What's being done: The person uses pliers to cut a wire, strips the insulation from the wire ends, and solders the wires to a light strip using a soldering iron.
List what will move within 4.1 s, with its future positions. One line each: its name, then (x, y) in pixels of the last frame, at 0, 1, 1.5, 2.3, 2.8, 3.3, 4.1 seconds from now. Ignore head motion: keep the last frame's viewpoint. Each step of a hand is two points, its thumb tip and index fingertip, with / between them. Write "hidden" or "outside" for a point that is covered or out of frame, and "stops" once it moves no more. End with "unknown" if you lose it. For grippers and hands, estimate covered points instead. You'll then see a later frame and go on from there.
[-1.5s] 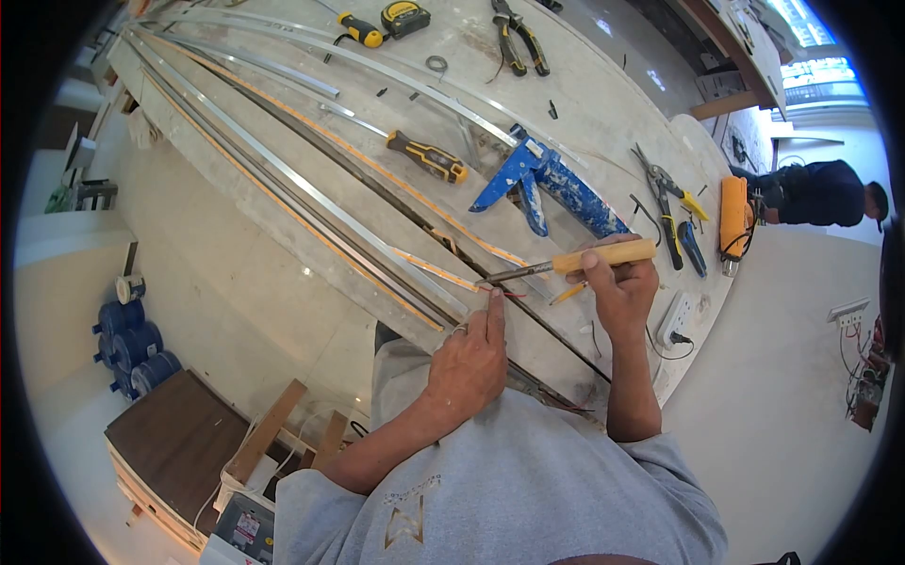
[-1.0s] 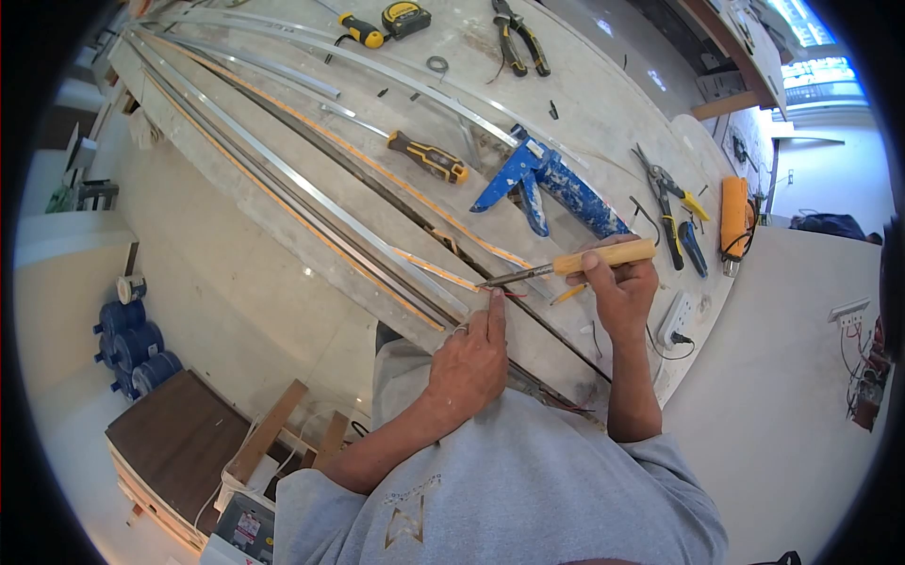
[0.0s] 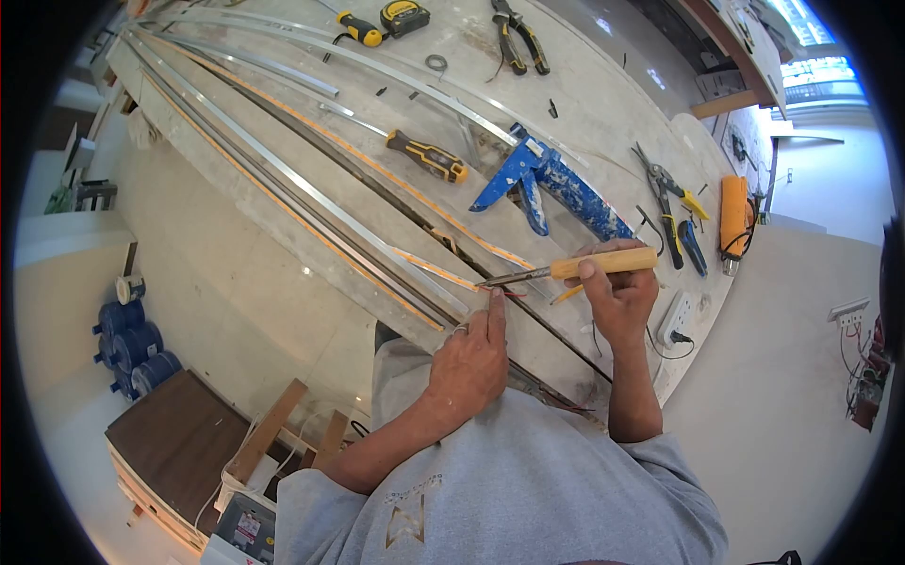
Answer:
wooden-handled soldering iron: (568, 268) (566, 297) (567, 287) (570, 273) stops
right hand: (584, 259)/(600, 246) (574, 305)/(595, 284) (576, 287)/(597, 269) (588, 261)/(598, 259) (606, 252)/(605, 255) (599, 255)/(598, 260) (596, 255)/(599, 259)

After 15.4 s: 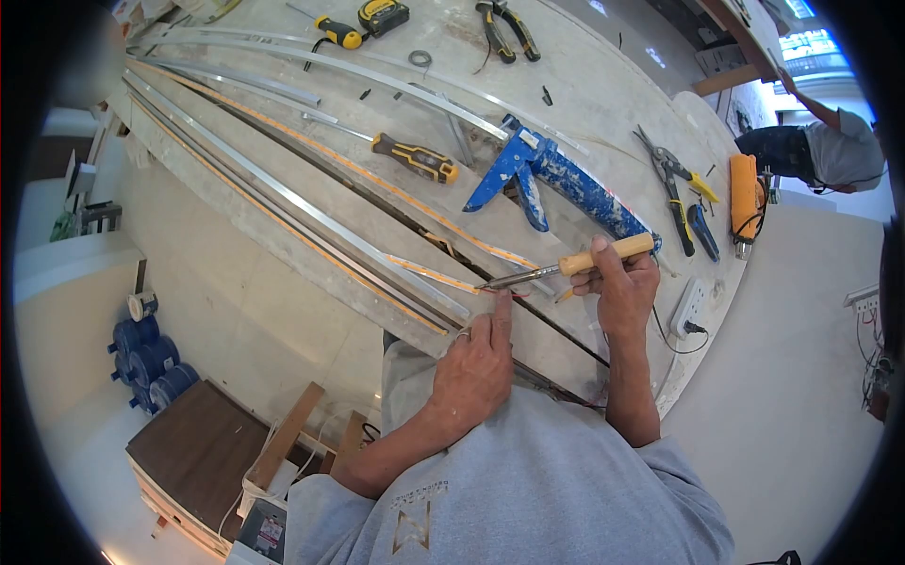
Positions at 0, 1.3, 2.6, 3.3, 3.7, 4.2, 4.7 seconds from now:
wooden-handled soldering iron: (570, 264) (599, 278) (619, 387) (562, 405) (553, 390) (549, 371) (552, 360)
short red wire: (515, 295) hidden (517, 238) (513, 266) (509, 271) (507, 274) (505, 278)
left hand: (505, 349)/(497, 290) (504, 350)/(504, 293) (537, 237)/(551, 227) (530, 254)/(536, 250) (531, 263)/(535, 260) (524, 274)/(530, 263) (522, 276)/(526, 273)
right hand: (599, 235)/(594, 244) (639, 253)/(629, 260) (657, 399)/(642, 390) (602, 420)/(591, 411) (592, 406)/(585, 397) (588, 387)/(583, 384) (594, 375)/(588, 372)

